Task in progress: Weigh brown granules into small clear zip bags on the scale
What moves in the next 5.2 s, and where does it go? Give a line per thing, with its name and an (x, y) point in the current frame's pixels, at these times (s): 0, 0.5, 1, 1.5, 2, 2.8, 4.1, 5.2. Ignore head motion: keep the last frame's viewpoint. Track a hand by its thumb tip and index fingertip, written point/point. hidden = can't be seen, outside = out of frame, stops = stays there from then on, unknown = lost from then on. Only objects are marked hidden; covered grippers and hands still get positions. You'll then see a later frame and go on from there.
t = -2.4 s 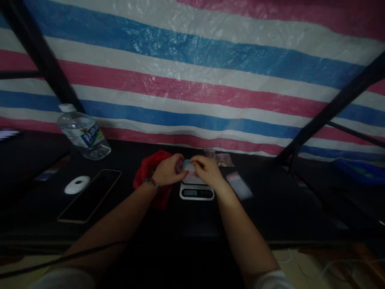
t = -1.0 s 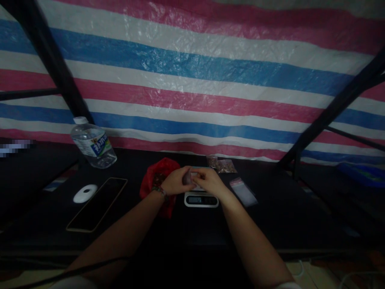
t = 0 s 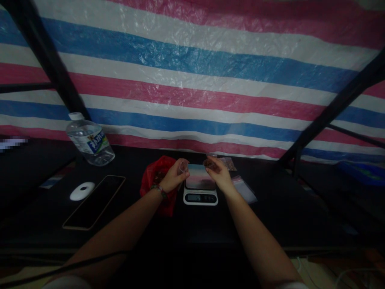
small clear zip bag: (186, 170) (190, 175) (189, 175) (182, 175) (191, 175) (196, 173) (197, 178) (195, 181)
small metal cup: (209, 164) (200, 172) (199, 173) (204, 171) hidden hidden hidden hidden
right hand: (206, 169)/(207, 158) (198, 177)/(200, 170) (198, 177)/(197, 164) (202, 176)/(200, 165) (200, 177)/(196, 171) (203, 171)/(201, 164) (204, 170)/(204, 171) (197, 176)/(197, 177)

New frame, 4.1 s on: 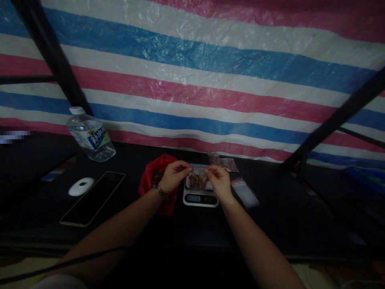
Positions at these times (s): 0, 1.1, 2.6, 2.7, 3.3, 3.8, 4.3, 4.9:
small clear zip bag: (198, 179) (196, 181) (198, 180) (197, 179) (222, 158) (244, 165) stops
red plastic bag of granules: (156, 177) (156, 177) (156, 177) (156, 177) (156, 177) (156, 177) (164, 182) (166, 176)
left hand: (193, 170)/(190, 169) (196, 175)/(195, 176) (194, 173)/(193, 175) (194, 172)/(192, 175) (187, 168)/(191, 164) (179, 159)/(184, 168) (163, 177)/(165, 183) (164, 163)/(168, 148)
right hand: (205, 170)/(206, 171) (198, 177)/(197, 177) (203, 173)/(201, 176) (204, 173)/(201, 176) (223, 162)/(224, 157) (248, 165)/(254, 165) (202, 176)/(201, 163) (206, 177)/(202, 166)

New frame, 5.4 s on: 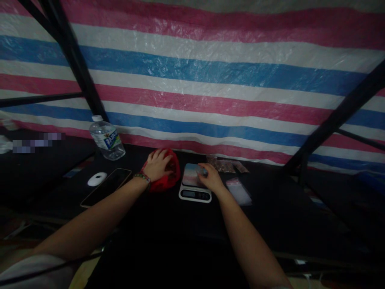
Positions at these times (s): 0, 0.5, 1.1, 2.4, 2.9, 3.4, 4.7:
small metal cup: (203, 172) (202, 172) (201, 173) (164, 174) (162, 177) (158, 180) (159, 176)
red plastic bag of granules: (164, 173) (162, 171) (161, 169) (158, 178) (158, 178) (154, 179) (149, 182)
left hand: (170, 168)/(172, 156) (163, 157)/(167, 150) (163, 151)/(165, 142) (164, 184)/(162, 176) (162, 183)/(163, 179) (158, 185)/(160, 180) (150, 175)/(159, 168)
right hand: (201, 174)/(197, 165) (200, 174)/(198, 165) (200, 176)/(196, 165) (172, 175)/(168, 175) (167, 180)/(165, 181) (165, 182)/(162, 183) (158, 183)/(156, 174)

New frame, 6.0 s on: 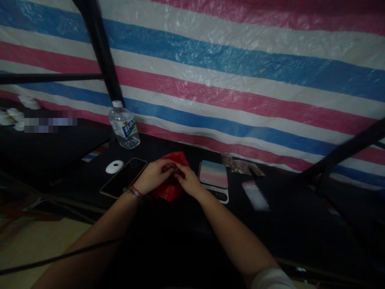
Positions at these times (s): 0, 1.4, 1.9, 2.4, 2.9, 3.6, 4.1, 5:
small metal cup: (177, 172) (179, 172) (180, 171) (178, 172) (177, 171) (172, 170) (168, 172) (173, 176)
left hand: (174, 169)/(177, 166) (174, 171)/(175, 173) (173, 171)/(176, 166) (168, 154)/(179, 157) (171, 153)/(183, 156) (157, 151)/(171, 155) (155, 155)/(166, 157) (173, 146)/(180, 158)
right hand: (175, 176)/(172, 162) (175, 178)/(175, 167) (176, 176)/(176, 163) (171, 177)/(174, 169) (170, 177)/(174, 167) (170, 178)/(173, 165) (170, 177)/(171, 167) (167, 184)/(166, 166)

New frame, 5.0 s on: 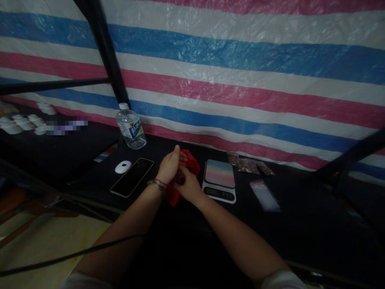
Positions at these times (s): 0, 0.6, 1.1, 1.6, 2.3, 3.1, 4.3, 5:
small metal cup: (179, 176) (181, 173) (184, 170) (185, 172) (188, 166) (231, 166) (228, 167) (228, 167)
red plastic bag of granules: (180, 177) (180, 177) (180, 177) (180, 177) (176, 172) (193, 156) stops
small clear zip bag: hidden hidden hidden hidden hidden hidden (261, 189) (253, 167)
left hand: (178, 146)/(185, 157) (172, 146)/(180, 152) (181, 166)/(182, 162) (180, 169)/(182, 167) (183, 193)/(185, 183) (198, 154)/(193, 157) (197, 157)/(196, 159) (204, 163)/(206, 159)
right hand: (173, 183)/(172, 166) (176, 179)/(174, 170) (178, 175)/(179, 163) (177, 176)/(180, 164) (185, 172)/(184, 159) (224, 170)/(225, 163) (258, 199)/(259, 200) (257, 170)/(251, 170)

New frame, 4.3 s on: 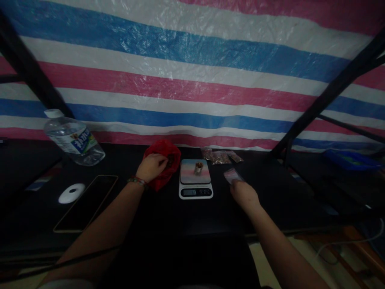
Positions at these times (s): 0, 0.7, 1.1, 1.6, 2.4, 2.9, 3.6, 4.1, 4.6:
small clear zip bag: (233, 177) (222, 160) (182, 168) (178, 176) (177, 165) (181, 171) (183, 174) (182, 175) (176, 178)
left hand: (168, 161)/(168, 163) (175, 166)/(178, 161) (171, 169)/(178, 159) (175, 176)/(176, 176) (175, 162)/(174, 166) (180, 170)/(181, 173) (178, 173)/(177, 177) (181, 175)/(179, 178) (182, 185)/(187, 167)
right hand: (232, 187)/(233, 188) (226, 162)/(221, 164) (187, 166)/(179, 169) (187, 171)/(178, 168) (183, 172)/(180, 165) (184, 171)/(179, 169) (187, 171)/(184, 173) (184, 174)/(177, 170) (179, 178)/(174, 176)

